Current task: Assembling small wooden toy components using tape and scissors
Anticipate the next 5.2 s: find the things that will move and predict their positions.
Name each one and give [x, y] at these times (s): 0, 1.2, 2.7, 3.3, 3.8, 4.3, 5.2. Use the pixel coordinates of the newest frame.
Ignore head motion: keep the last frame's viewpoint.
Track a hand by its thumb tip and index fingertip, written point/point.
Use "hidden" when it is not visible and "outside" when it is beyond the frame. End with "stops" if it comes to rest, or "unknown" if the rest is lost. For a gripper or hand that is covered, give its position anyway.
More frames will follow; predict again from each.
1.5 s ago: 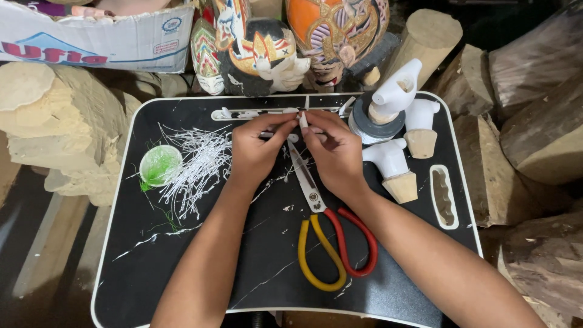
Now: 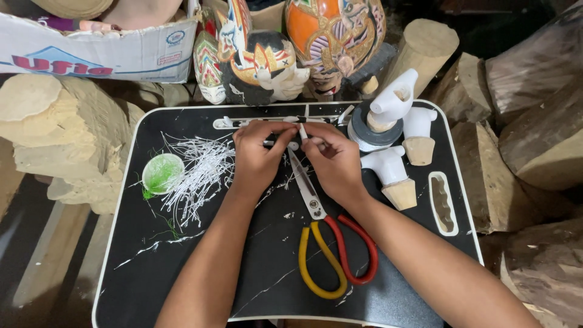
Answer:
small white puppet arm piece: [272, 142] [277, 130] [275, 135] [278, 138] [282, 145] [273, 136] [272, 137]
small white wooden stick: [303, 133] [317, 121] [303, 133] [294, 133] [304, 135] stops
left hand: [297, 128]/[295, 123] [279, 119]/[278, 119] [284, 125]/[277, 119] [297, 135]/[291, 130] [283, 127]/[294, 120] [292, 131]/[295, 122] [296, 131]/[299, 132]
right hand: [304, 140]/[303, 124] [318, 130]/[316, 115] [308, 141]/[302, 126] [294, 143]/[296, 123] [310, 134]/[304, 125] [308, 138]/[301, 130] [303, 138]/[304, 130]

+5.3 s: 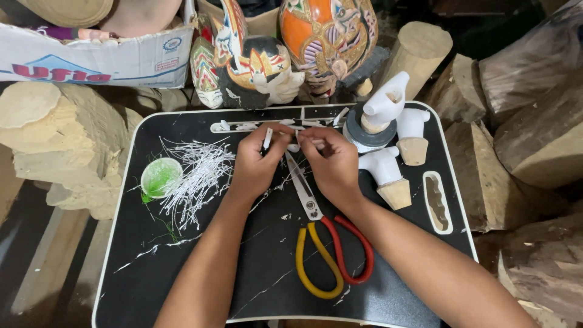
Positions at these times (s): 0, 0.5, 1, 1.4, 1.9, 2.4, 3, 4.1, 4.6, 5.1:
small white puppet arm piece: [269, 138] [285, 146] [290, 149] [292, 149] [294, 147] [295, 148] [296, 148] [282, 144] [277, 145] [272, 143]
left hand: [287, 132]/[295, 128] [286, 136]/[299, 119] [291, 139]/[302, 127] [296, 142]/[301, 128] [297, 144]/[300, 127] [298, 144]/[301, 128] [301, 145]/[302, 128] [301, 138]/[302, 126] [294, 135]/[296, 130] [285, 129]/[288, 128]

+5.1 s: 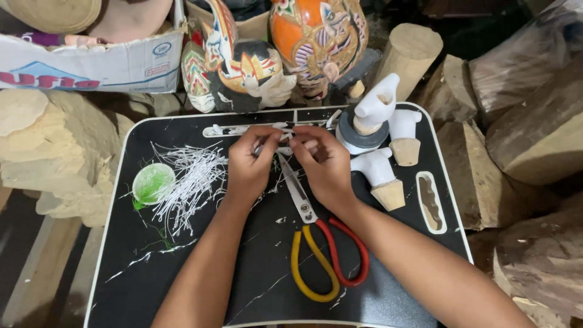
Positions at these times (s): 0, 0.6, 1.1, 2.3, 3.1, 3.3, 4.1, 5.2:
white puppet torso with wooden base: [375, 105] [375, 105] [374, 106] [416, 87] [441, 155] [437, 176] [427, 196] [422, 202]
right hand: [294, 144]/[295, 128] [356, 127]/[403, 63] [350, 134]/[373, 107] [384, 101]/[413, 91] [425, 178]/[458, 118] [427, 200]/[426, 134] [421, 219]/[422, 171] [364, 191]/[392, 160]

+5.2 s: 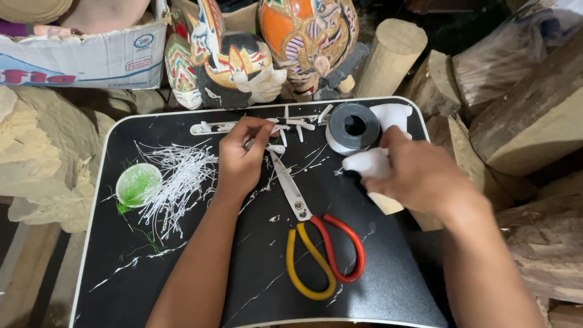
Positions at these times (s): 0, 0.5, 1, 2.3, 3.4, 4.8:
white puppet torso with wooden base: [377, 173] [427, 147] [426, 147] [415, 150] [444, 116] [437, 128]
right hand: [361, 186]/[387, 154] [416, 147]/[439, 129] [416, 142]/[437, 133] [395, 154]/[428, 133] [435, 117]/[473, 87] [410, 159]/[464, 76]

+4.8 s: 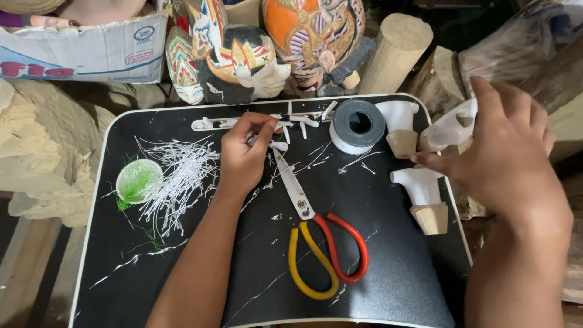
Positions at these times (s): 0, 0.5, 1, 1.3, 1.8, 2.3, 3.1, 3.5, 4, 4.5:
grey spool of white thread: [357, 127] [354, 126] [358, 101] [363, 78] [436, 68] [513, 159] [343, 125] [344, 127] [349, 132] [349, 132]
right hand: [418, 159]/[476, 73] [348, 155]/[352, 121] [358, 134]/[359, 102] [364, 119]/[377, 92] [413, 132]/[462, 101] [441, 194]/[561, 190] [328, 144]/[341, 119] [343, 153]/[349, 130] [368, 220]/[372, 218] [363, 226]/[368, 214]

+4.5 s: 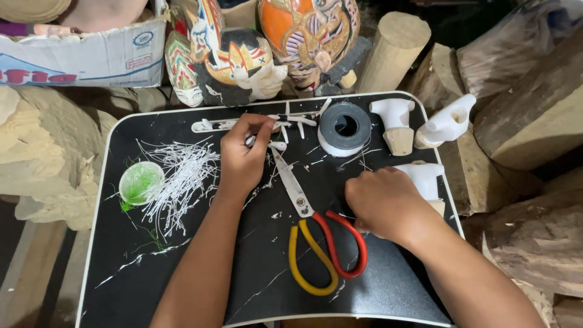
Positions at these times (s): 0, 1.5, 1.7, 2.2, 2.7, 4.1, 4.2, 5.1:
left hand: [270, 121]/[274, 121] [274, 124]/[276, 124] [271, 124]/[274, 122] [275, 123]/[277, 122] [280, 128]/[282, 126] [277, 127]/[280, 126] [278, 129]/[282, 128] [274, 126]/[278, 125]
right hand: [360, 223]/[366, 212] [388, 110]/[400, 96] [322, 141]/[358, 87] [297, 161]/[292, 157] [296, 153]/[298, 156] [295, 156]/[283, 152] [293, 154]/[282, 151] [285, 163]/[275, 150]

